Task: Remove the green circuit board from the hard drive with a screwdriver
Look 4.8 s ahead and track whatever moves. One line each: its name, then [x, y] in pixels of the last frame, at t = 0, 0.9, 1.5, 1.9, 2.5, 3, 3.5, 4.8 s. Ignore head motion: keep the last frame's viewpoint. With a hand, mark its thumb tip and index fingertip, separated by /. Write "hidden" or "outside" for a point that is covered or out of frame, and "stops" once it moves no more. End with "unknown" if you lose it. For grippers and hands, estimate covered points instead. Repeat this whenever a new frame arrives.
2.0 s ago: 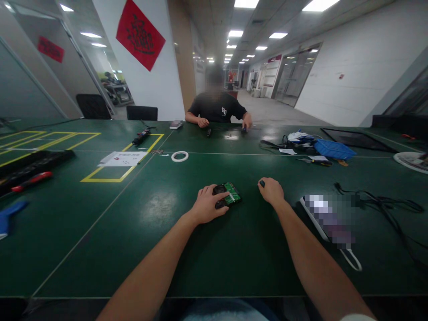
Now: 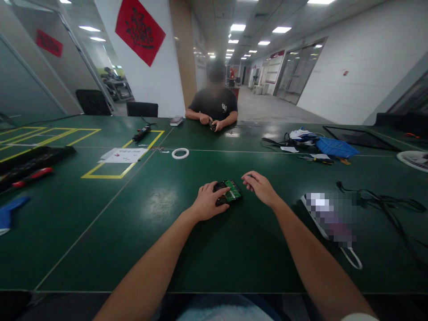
right hand: [246, 177]/[244, 180] [258, 171]/[254, 178] [250, 176]/[240, 179] [252, 172]/[243, 175] [249, 173]/[244, 173] [244, 173]/[236, 176] [246, 172]/[235, 177] [248, 175]/[244, 178]

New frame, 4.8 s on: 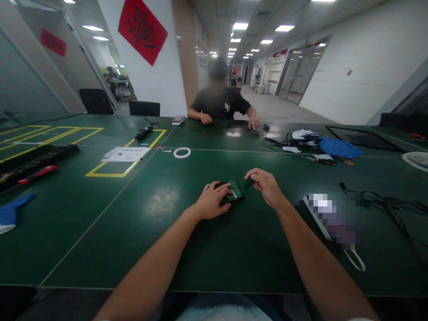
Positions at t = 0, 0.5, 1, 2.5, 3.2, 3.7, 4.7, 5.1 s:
black hard drive: [229, 193] [229, 193] [229, 193] [229, 193] [229, 193] [229, 193] [229, 182] [238, 173]
green circuit board: [235, 190] [235, 190] [235, 190] [235, 190] [235, 190] [235, 190] [232, 180] [243, 168]
dark green-handled screwdriver: [248, 184] [248, 183] [248, 184] [248, 183] [246, 182] [246, 179] [254, 198] [252, 196]
left hand: [229, 206]/[234, 192] [228, 206]/[234, 192] [228, 206]/[234, 192] [228, 206]/[234, 192] [229, 206]/[234, 192] [229, 206]/[234, 192] [233, 193]/[224, 170] [245, 180]/[230, 166]
right hand: [250, 174]/[246, 177] [251, 172]/[246, 176] [251, 173]/[249, 175] [249, 175]/[248, 176] [249, 173]/[244, 173] [238, 182]/[242, 178] [249, 201]/[247, 196] [254, 176]/[248, 176]

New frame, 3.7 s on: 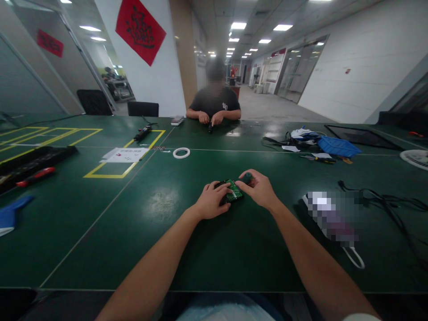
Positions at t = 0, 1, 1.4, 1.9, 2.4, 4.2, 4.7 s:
black hard drive: [228, 193] [228, 182] [237, 173] [256, 185] [306, 160] [326, 176] [323, 175]
green circuit board: [234, 190] [232, 180] [243, 168] [263, 173] [310, 150] [321, 168] [293, 171]
dark green-handled screwdriver: [245, 179] [253, 198] [251, 197] [247, 194] [242, 191] stops
left hand: [228, 206]/[233, 192] [232, 193]/[224, 170] [244, 180]/[230, 166] [269, 180]/[253, 170] [264, 221]/[264, 203] [243, 218]/[247, 210] [242, 217]/[248, 210]
right hand: [238, 183]/[241, 178] [249, 201]/[247, 196] [253, 176]/[247, 176] [272, 177]/[255, 170] [330, 150]/[301, 148] [325, 163]/[321, 170] [318, 162]/[317, 169]

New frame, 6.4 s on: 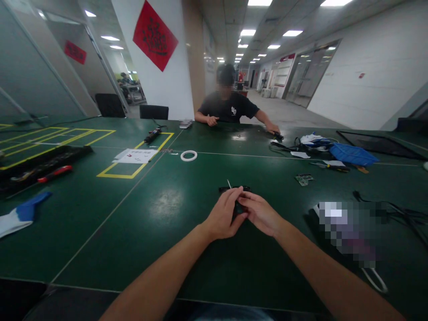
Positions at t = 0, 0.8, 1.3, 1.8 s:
green circuit board: [304, 179] [303, 179] [312, 166] [326, 170]
dark green-handled screwdriver: [235, 200] [303, 174] [311, 166] [325, 171]
left hand: [243, 214]/[243, 188] [241, 211]/[232, 181] stops
right hand: [239, 196]/[235, 194] [311, 179]/[300, 171] [317, 173]/[322, 167] [326, 177]/[327, 178]

